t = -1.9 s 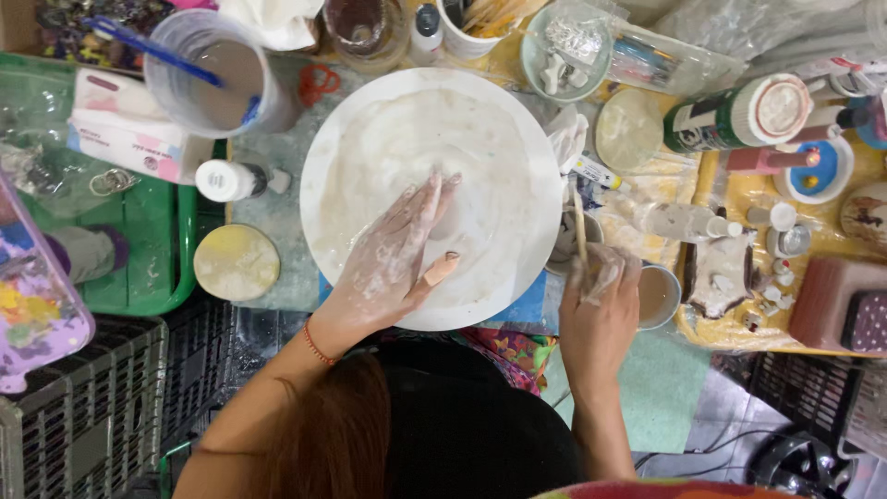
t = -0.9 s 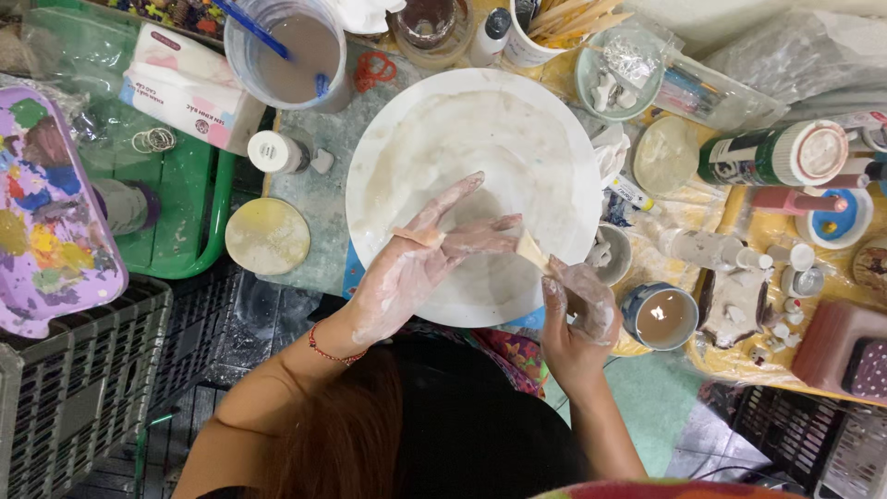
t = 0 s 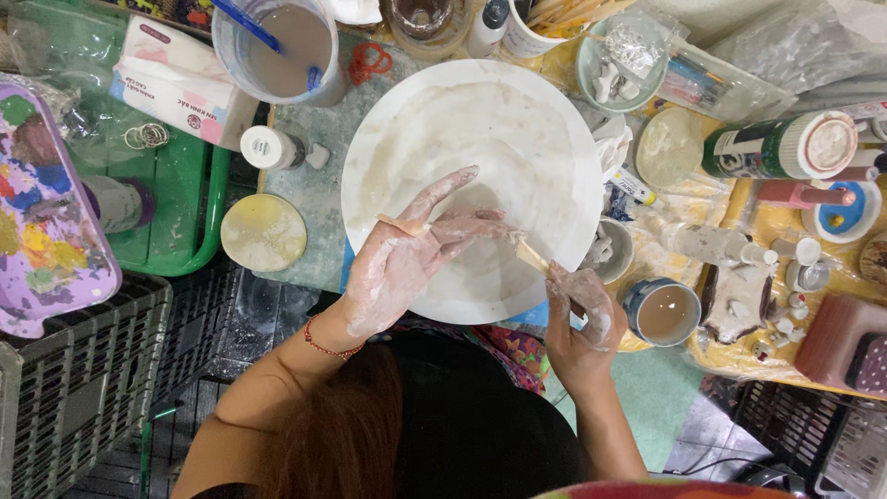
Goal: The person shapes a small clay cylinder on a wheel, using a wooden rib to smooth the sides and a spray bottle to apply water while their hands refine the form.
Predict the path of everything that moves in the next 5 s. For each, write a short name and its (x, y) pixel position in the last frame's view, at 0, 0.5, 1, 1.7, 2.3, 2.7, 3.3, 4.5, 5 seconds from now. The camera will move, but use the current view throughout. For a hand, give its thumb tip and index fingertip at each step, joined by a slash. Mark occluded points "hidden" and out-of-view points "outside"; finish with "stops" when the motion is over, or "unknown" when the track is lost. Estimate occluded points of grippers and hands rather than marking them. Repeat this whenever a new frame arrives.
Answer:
wooden modeling tool: (541, 261) (550, 248) (545, 244) (565, 247) (539, 238) (541, 238) (540, 235) (509, 228) (537, 231)
small gray clay cylinder: (474, 207) (474, 207) (474, 207) (476, 201) (477, 201) (478, 202) (480, 200) (465, 188) (503, 187)
left hand: (418, 226)/(480, 173) (420, 227)/(469, 161) (417, 224)/(467, 158) (444, 270)/(473, 208) (434, 261)/(463, 207) (433, 264)/(452, 211) (429, 265)/(466, 220) (438, 246)/(460, 164) (432, 221)/(434, 137)
right hand: (552, 280)/(560, 280) (560, 279)/(571, 261) (553, 273)/(564, 262) (573, 273)/(579, 263) (548, 268)/(550, 248) (550, 266)/(553, 248) (549, 268)/(552, 248) (533, 262)/(518, 233) (550, 246)/(545, 231)

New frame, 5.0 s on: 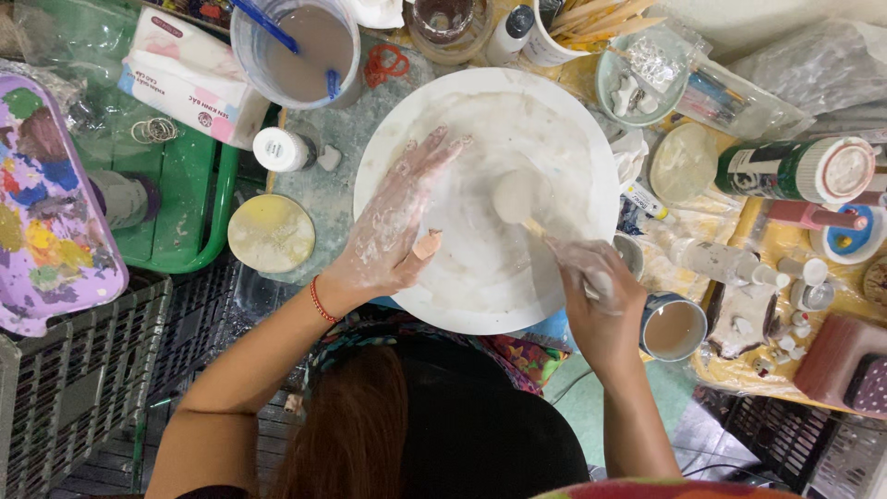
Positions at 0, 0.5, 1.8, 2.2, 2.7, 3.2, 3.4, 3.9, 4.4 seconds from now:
wooden modeling tool: (550, 243) (526, 247) (553, 249) (659, 222) (386, 130) (384, 129) (411, 118) (583, 102) (537, 279)
small gray clay cylinder: (518, 197) (481, 222) (487, 222) hidden hidden hidden hidden hidden (485, 214)
left hand: (448, 232)/(452, 144) (484, 263)/(501, 190) (471, 288)/(506, 209) (592, 214)/(608, 130) (583, 236)/(618, 155) (581, 241)/(605, 164) (581, 248)/(608, 171) (583, 195)/(590, 116) (439, 175)/(459, 116)
right hand: (563, 258)/(559, 243) (549, 258)/(540, 248) (574, 270)/(570, 255) (643, 260)/(654, 240) (406, 159)/(423, 140) (405, 165)/(431, 139) (415, 153)/(436, 145) (560, 157)/(579, 122) (557, 304)/(556, 293)

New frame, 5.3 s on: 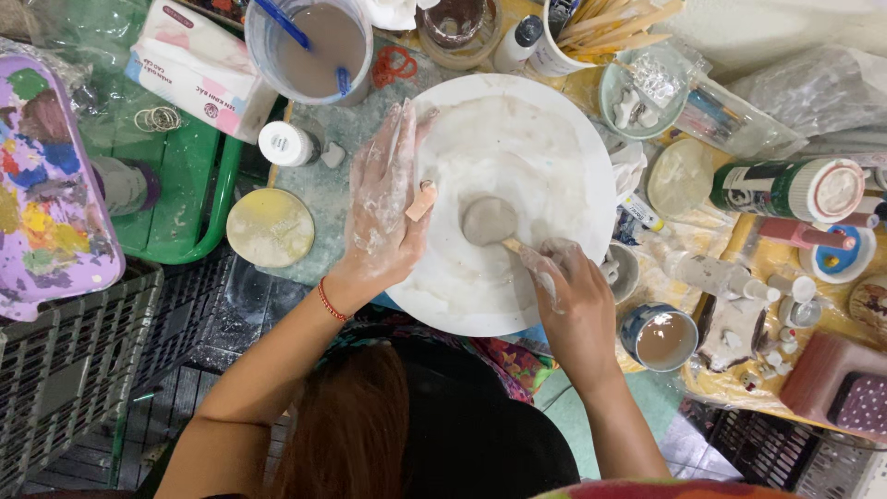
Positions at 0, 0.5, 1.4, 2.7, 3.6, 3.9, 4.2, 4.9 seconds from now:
wooden modeling tool: (527, 255) (556, 192) (537, 234) (564, 247) (486, 238) (474, 222) (478, 229) (518, 234)
small gray clay cylinder: (489, 222) (516, 143) (498, 214) (491, 218) stops
left hand: (430, 191)/(402, 114) (425, 190)/(407, 119) (512, 249)/(527, 189) (428, 193)/(432, 131) (414, 214)/(411, 145) (411, 248)/(389, 170) (426, 212)/(419, 151) (447, 224)/(448, 152)
right hand: (537, 276)/(526, 248) (553, 209)/(555, 197) (557, 246)/(556, 240) (582, 261)/(585, 258) (506, 289)/(501, 262) (492, 274)/(482, 246) (490, 259)/(499, 242) (542, 255)/(538, 243)

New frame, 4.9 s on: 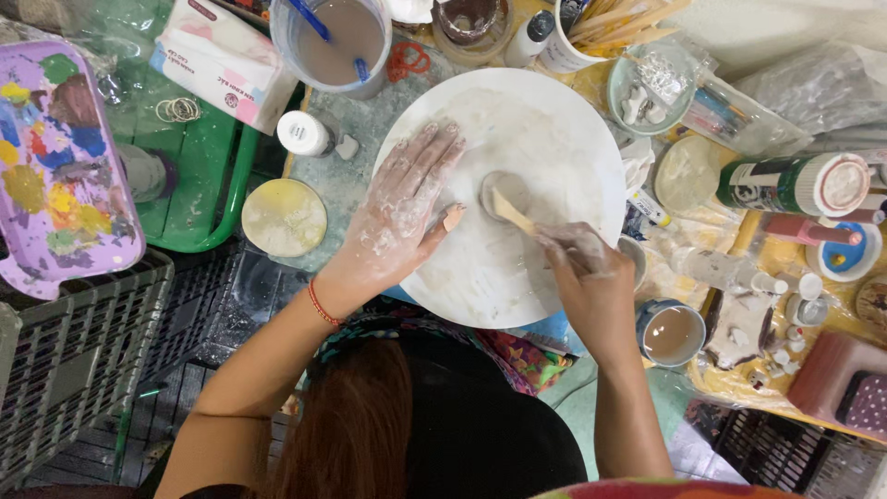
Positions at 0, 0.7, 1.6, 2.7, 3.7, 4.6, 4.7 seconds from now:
wooden modeling tool: (527, 225) (565, 218) (516, 229) (561, 161) (571, 200) (557, 154) (557, 154)
left hand: (457, 214)/(460, 141) (433, 201)/(443, 149) (439, 192)/(454, 137) (436, 187)/(442, 142) (451, 196)/(455, 140) (447, 188)/(443, 130) (449, 190)/(445, 130)
right hand: (551, 245)/(547, 234) (587, 242)/(587, 231) (548, 227)/(547, 213) (586, 178)/(586, 166) (569, 240)/(582, 228) (755, 195)/(859, 142) (763, 196)/outside

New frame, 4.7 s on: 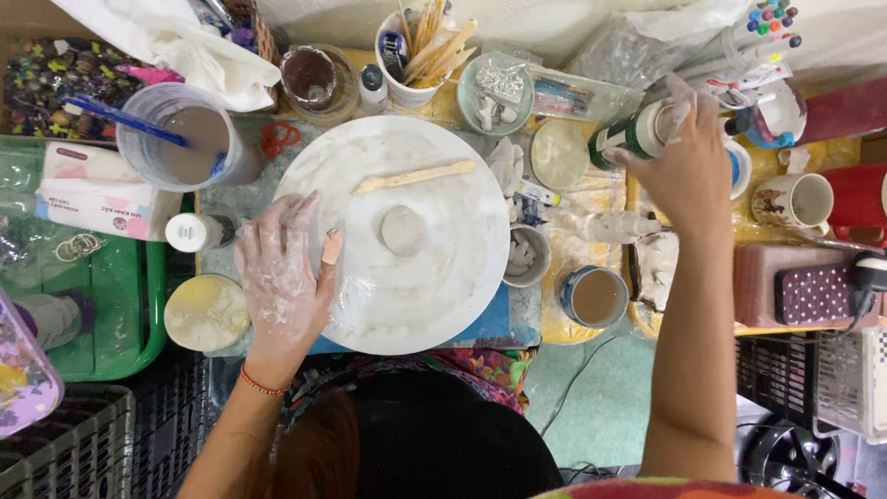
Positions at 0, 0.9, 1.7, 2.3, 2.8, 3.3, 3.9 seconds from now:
clear spray bottle: (618, 227) (549, 246) (468, 236) (457, 248) (452, 263) (457, 246) (492, 245)
left hand: (338, 243)/(312, 195) (524, 285)/(528, 220) (340, 256)/(330, 205) (345, 258)/(324, 202) (345, 255)/(326, 201) (428, 333)/(427, 272) (398, 303)/(387, 287)
right hand: (615, 158)/(676, 77) (554, 279)/(592, 229) (482, 194)/(425, 196) (464, 275)/(432, 205) (446, 283)/(429, 223) (437, 289)/(450, 213) (464, 286)/(489, 210)

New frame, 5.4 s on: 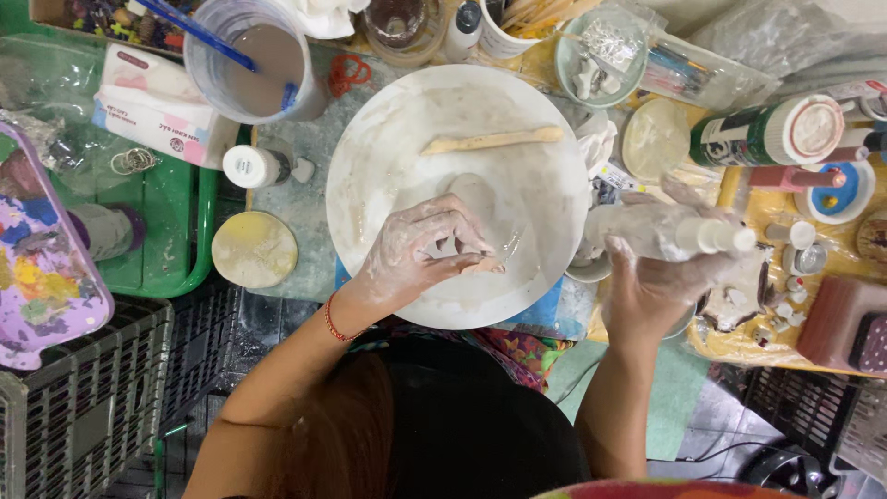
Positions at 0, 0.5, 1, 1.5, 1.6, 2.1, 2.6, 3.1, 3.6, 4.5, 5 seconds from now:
clear spray bottle: (665, 233) (709, 263) (718, 271) (741, 267) (739, 264) (539, 231) (457, 193) (456, 187) (453, 175) (446, 203) (442, 200)
left hand: (488, 263)/(481, 245) (578, 298)/(580, 281) (592, 274)/(601, 270) (596, 276)/(606, 268) (596, 283)/(600, 268) (408, 194)/(410, 154) (372, 193)/(357, 145) (361, 190)/(347, 147) (360, 192)/(348, 147) (358, 198)/(346, 144) (360, 203)/(343, 146)
right hand: (615, 237)/(735, 228) (655, 256)/(784, 278) (668, 265)/(793, 286) (718, 271)/(795, 260) (716, 269)/(781, 254) (527, 263)/(567, 204) (461, 229)/(455, 169) (467, 225)/(459, 169) (479, 185)/(454, 144) (463, 229)/(459, 170) (464, 227)/(449, 174)

